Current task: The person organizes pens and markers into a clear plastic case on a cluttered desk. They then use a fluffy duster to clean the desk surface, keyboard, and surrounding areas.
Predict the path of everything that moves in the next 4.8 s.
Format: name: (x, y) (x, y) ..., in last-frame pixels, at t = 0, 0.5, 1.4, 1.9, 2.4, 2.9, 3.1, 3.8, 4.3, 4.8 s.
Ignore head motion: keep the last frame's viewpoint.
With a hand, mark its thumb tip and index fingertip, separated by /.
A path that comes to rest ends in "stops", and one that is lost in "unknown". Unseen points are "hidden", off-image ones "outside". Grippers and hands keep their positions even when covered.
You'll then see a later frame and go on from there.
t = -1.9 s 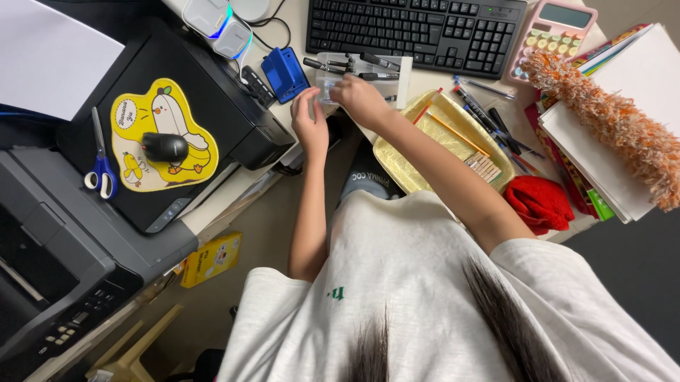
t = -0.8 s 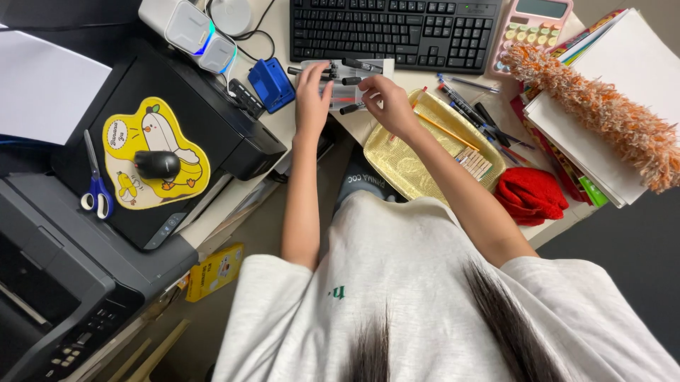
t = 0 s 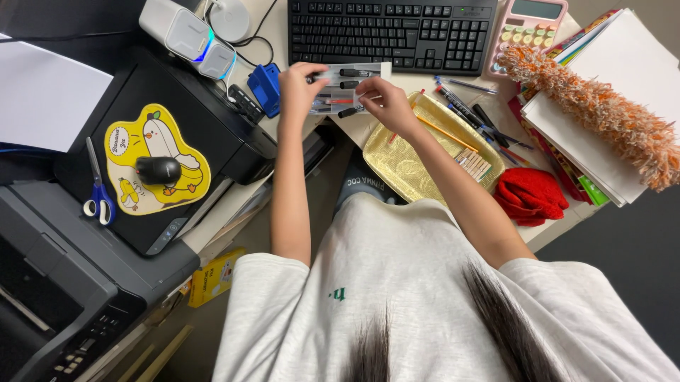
bunch of translucent white pens: (331, 72) (314, 77) (311, 78) hidden hidden hidden hidden hidden hidden hidden
bunch of black pens: (317, 79) (317, 79) (317, 79) (307, 77) (307, 81) (277, 84) (283, 83) (280, 99) hidden hidden
left hand: (328, 81)/(325, 66) (292, 100)/(283, 88) (299, 88)/(297, 77) (308, 87)/(312, 70) (308, 84)/(306, 71) (273, 92)/(267, 84) (286, 97)/(285, 89) (304, 98)/(294, 83) (383, 101)/(387, 94) (464, 146)/(467, 141)
right hand: (361, 99)/(359, 90) (312, 63)/(299, 69) (327, 83)/(323, 64) (326, 88)/(315, 59) (329, 84)/(317, 64) (312, 83)/(318, 72) (307, 56)/(303, 56) (306, 98)/(300, 77) (426, 127)/(429, 111) (480, 138)/(487, 128)

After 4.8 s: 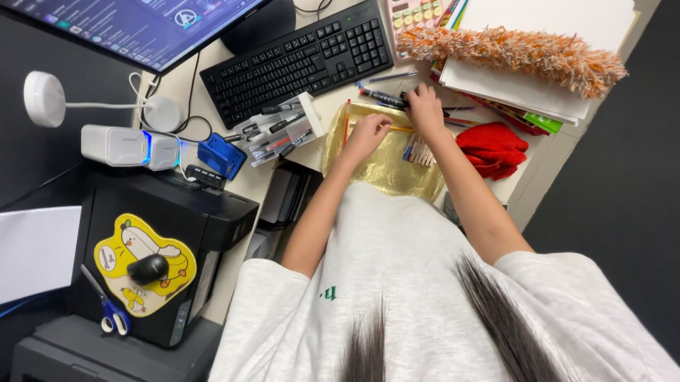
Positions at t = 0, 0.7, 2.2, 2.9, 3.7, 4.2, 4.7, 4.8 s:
black marker with white label: (387, 99) (333, 111) (284, 136) (283, 131) (288, 134) stops
black marker: (417, 95) (417, 95) (417, 95) (417, 95) (409, 97) (376, 98) (362, 105) (353, 109)
left hand: (389, 126)/(391, 120) (336, 119)/(331, 101) (284, 137)/(278, 130) (286, 129)/(271, 124) (345, 123)/(346, 120) (365, 124)/(360, 105) (343, 131)/(338, 111) (338, 127)/(335, 112)
right hand: (407, 109)/(408, 98) (331, 118)/(329, 101) (330, 132)/(323, 115) (342, 134)/(336, 116) (415, 103)/(417, 93) (380, 99)/(380, 88) (374, 101)/(373, 94) (366, 107)/(364, 100)

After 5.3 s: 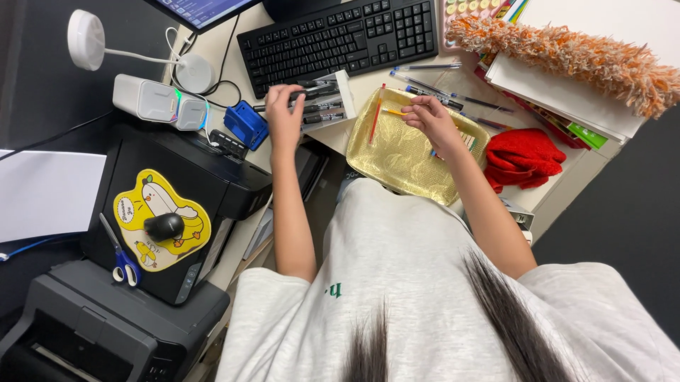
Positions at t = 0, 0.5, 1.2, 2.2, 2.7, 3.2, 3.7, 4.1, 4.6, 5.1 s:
pair of blue ballpoint pens: (425, 69) (425, 69) (425, 69) (425, 80) (383, 84) (283, 121) (285, 134) stops
red pen: (376, 116) (376, 116) (376, 116) (376, 116) (376, 116) (376, 116) (376, 116) (376, 116) (377, 119) (332, 115)
left hand: (302, 96)/(299, 89) (302, 84)/(297, 78) (319, 96)/(307, 63) (385, 120)/(392, 113) (380, 113)/(384, 99) (268, 144)/(267, 134) (276, 140)/(275, 135) (297, 120)/(269, 108) (317, 121)/(321, 111) (328, 117)/(328, 111)
right hand: (416, 105)/(411, 101) (416, 109)/(412, 106) (421, 111)/(416, 107) (428, 89)/(427, 83) (381, 87)/(382, 89) (391, 84)/(385, 82) (392, 96)/(386, 94) (394, 103)/(390, 101) (383, 135)/(371, 130) (352, 122)/(346, 107)

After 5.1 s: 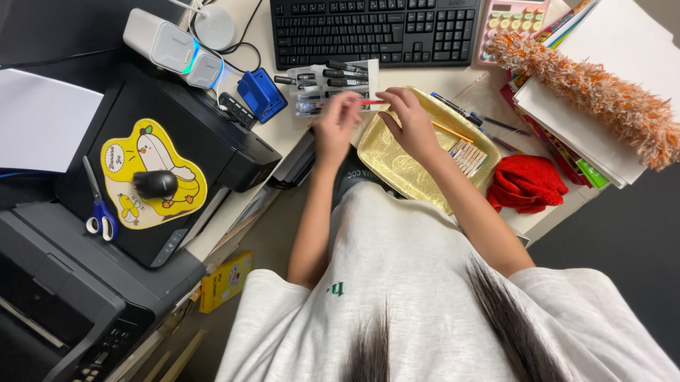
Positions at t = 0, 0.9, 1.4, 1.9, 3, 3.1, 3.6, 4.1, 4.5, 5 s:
red pen: (367, 102) (316, 105) hidden hidden hidden hidden hidden hidden hidden hidden
pair of blue ballpoint pens: (503, 133) (503, 133) (503, 133) (517, 143) (485, 101) (473, 103) (441, 100) (422, 124) (422, 135) (422, 135)
red pen: hidden hidden hidden hidden hidden hidden (446, 123) (464, 111) (406, 97) (310, 103)
left hand: (359, 103)/(359, 97) (312, 108)/(304, 95) (352, 101)/(355, 91) (438, 138)/(444, 133) (450, 147)/(454, 137) (454, 148)/(457, 131) (426, 133)/(435, 135) (415, 144)/(406, 126) (372, 102)/(375, 97) (290, 107)/(288, 102)
right hand: (381, 114)/(379, 97) (409, 119)/(408, 100) (439, 137)/(443, 123) (489, 131)/(485, 120) (477, 117)/(479, 114) (467, 106)/(464, 104) (447, 108)/(441, 95) (483, 96)/(479, 82) (470, 89)/(453, 75) (465, 96)/(455, 86)

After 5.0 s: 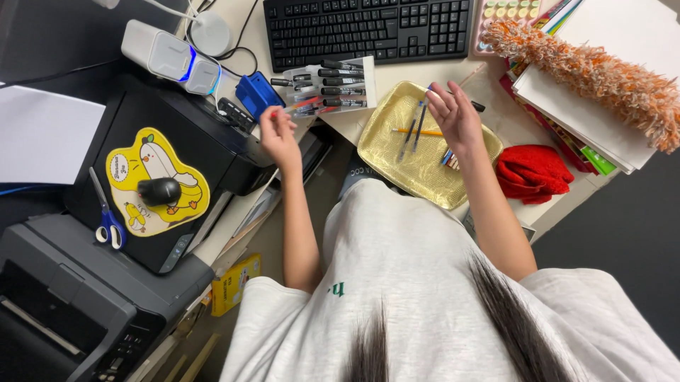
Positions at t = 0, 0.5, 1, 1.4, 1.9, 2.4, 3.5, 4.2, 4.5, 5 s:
red pen: hidden hidden hidden hidden (405, 89) (312, 81) (314, 111) (311, 99) (323, 98) hidden
blue-capped black marker: (459, 98) (459, 98) (459, 98) (470, 91) (445, 92) (403, 79) (406, 88) (403, 92) (401, 93) (362, 103)
left hand: (282, 112)/(280, 107) (312, 107)/(309, 97) (401, 118)/(404, 115) (412, 127)/(414, 121) (403, 110)/(395, 91) (327, 96)/(333, 90) (307, 126)/(305, 113) (297, 104)/(297, 98) (325, 102)/(318, 82) (324, 99)/(325, 81)
right hand: (459, 90)/(448, 81) (465, 99)/(464, 90) (466, 111)/(470, 97) (475, 113)/(476, 100) (441, 113)/(443, 106) (405, 107)/(400, 101) (412, 112)/(407, 108) (409, 115)/(404, 110) (406, 116)/(401, 114) (371, 125)/(368, 118)

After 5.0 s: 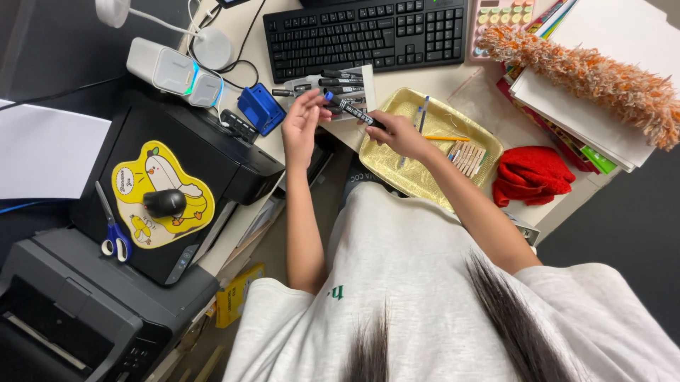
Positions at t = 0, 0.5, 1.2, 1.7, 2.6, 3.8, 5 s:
pair of blue ballpoint pens: (418, 125) (418, 125) (418, 125) (418, 125) (406, 113) (299, 111) (306, 110)
blue-capped black marker: (354, 110) (272, 107) (276, 93) (281, 93) (291, 95) stops
left hand: (316, 107)/(317, 90) (276, 109)/(287, 102) (278, 93)/(273, 93) (296, 84)/(278, 71) (397, 137)/(405, 136) (292, 119)/(285, 115) (296, 104)/(288, 100)
right hand: (364, 131)/(360, 124) (359, 142)/(353, 125) (388, 134)/(384, 124) (422, 125)/(412, 113) (405, 108)/(399, 112) (411, 134)/(408, 125) (409, 140)/(411, 137)

